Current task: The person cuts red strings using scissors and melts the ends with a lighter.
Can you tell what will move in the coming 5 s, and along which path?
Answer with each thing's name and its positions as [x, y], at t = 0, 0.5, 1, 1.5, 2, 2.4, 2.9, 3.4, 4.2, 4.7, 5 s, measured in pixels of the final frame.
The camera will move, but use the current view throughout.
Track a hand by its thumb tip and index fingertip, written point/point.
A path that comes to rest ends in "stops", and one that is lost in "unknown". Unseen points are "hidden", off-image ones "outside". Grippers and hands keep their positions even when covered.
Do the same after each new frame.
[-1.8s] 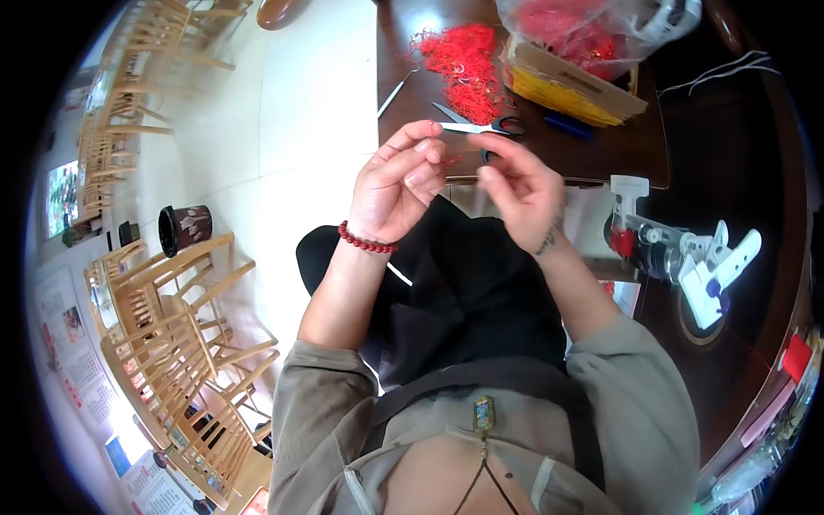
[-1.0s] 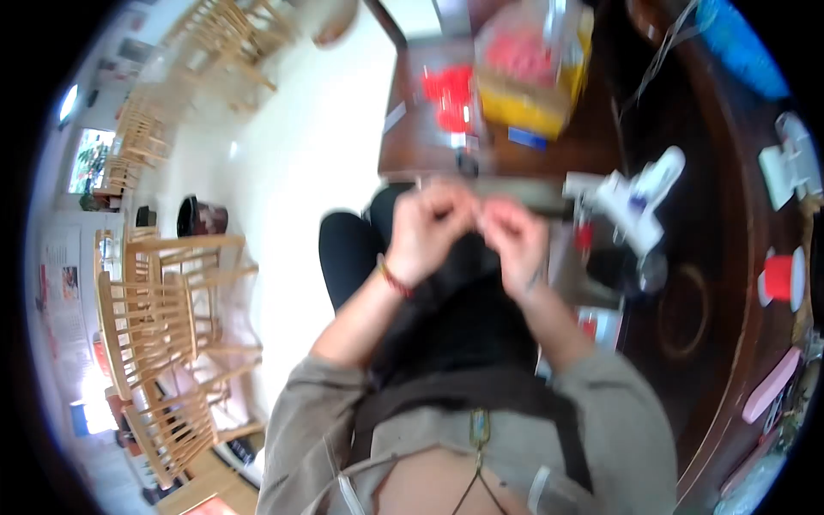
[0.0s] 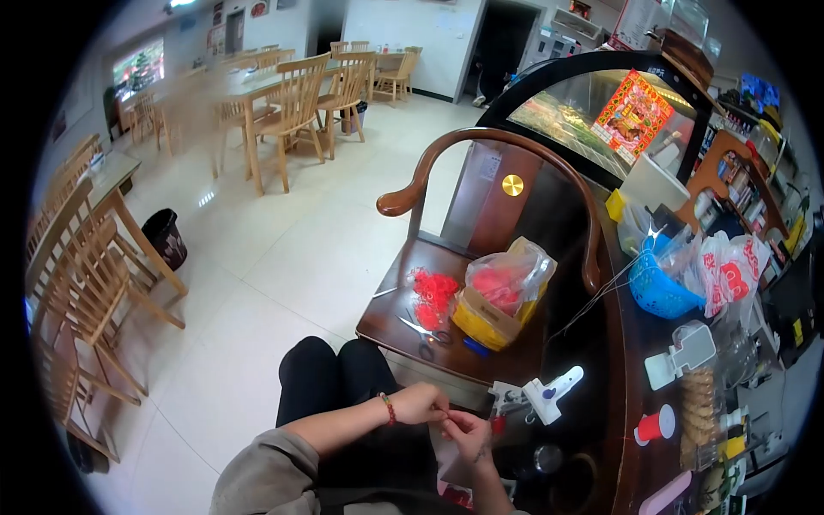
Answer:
short piece of red string: [447, 415] [455, 428] [450, 430] [463, 437] [474, 442] [495, 448] [510, 434] [481, 398] [433, 335] [431, 331] [431, 312]
left hand: [444, 416]/[444, 411] [448, 429]/[446, 428] [446, 431]/[444, 430] [458, 438]/[457, 435] [468, 440]/[466, 441] [489, 448]/[488, 448] [482, 432]/[484, 423] [444, 400]/[441, 401] [392, 327]/[391, 329] [393, 334]/[391, 334] [409, 310]/[410, 307]
right hand: [446, 421]/[443, 413] [455, 430]/[453, 429] [453, 431]/[452, 432] [464, 438]/[463, 441] [480, 446]/[479, 443] [502, 448]/[502, 445] [508, 438]/[510, 434] [477, 423]/[479, 417] [437, 339]/[440, 336] [440, 333]/[438, 324] [438, 309]/[440, 306]

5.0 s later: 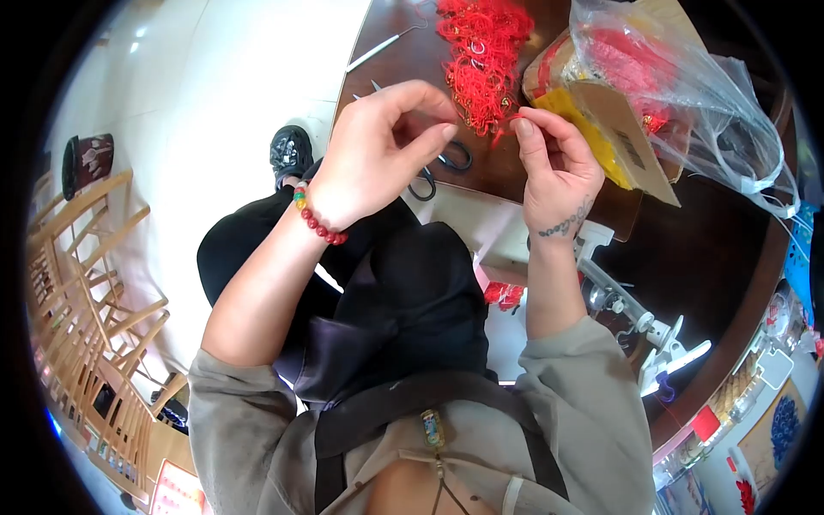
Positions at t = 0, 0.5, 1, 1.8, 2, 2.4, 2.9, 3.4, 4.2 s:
black-handled scissors: [435, 158] [435, 158] [435, 158] [435, 158] [435, 158] [435, 158] [435, 158] [422, 144] [444, 122]
short piece of red string: [502, 127] [464, 83] [451, 92] [446, 90] [442, 89] [433, 92] [438, 94] [386, 96] [376, 92]
left hand: [446, 135]/[446, 119] [446, 92]/[454, 83] [434, 91]/[441, 95] [426, 92]/[439, 87] [422, 91]/[433, 87] [421, 104]/[426, 96] [419, 100]/[422, 98] [369, 64]/[386, 75] [367, 73]/[382, 81]
right hand: [521, 125]/[524, 112] [501, 72]/[492, 59] [488, 76]/[480, 64] [434, 113]/[457, 81] [431, 115]/[456, 85] [442, 102]/[444, 89] [450, 90]/[450, 83] [434, 182]/[451, 152] [414, 178]/[461, 147]

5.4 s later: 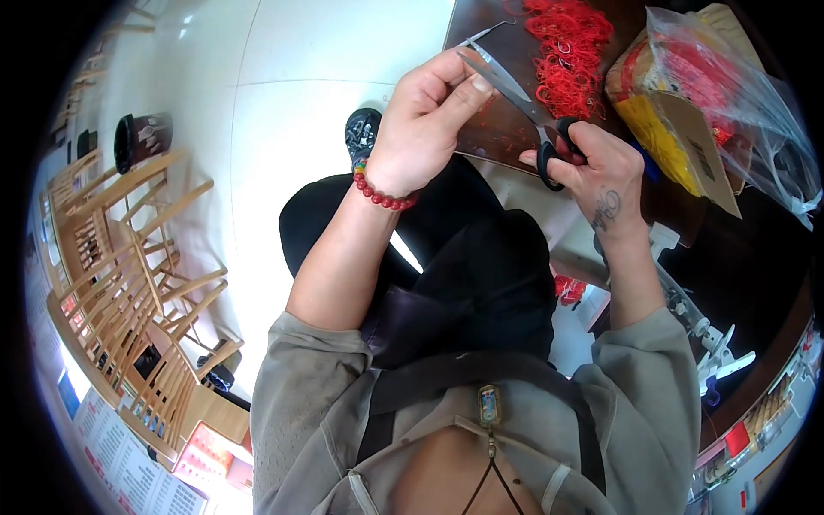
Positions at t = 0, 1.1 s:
short piece of red string: [491, 98] [509, 110]
left hand: [486, 81]/[500, 83] [503, 95]/[511, 87]

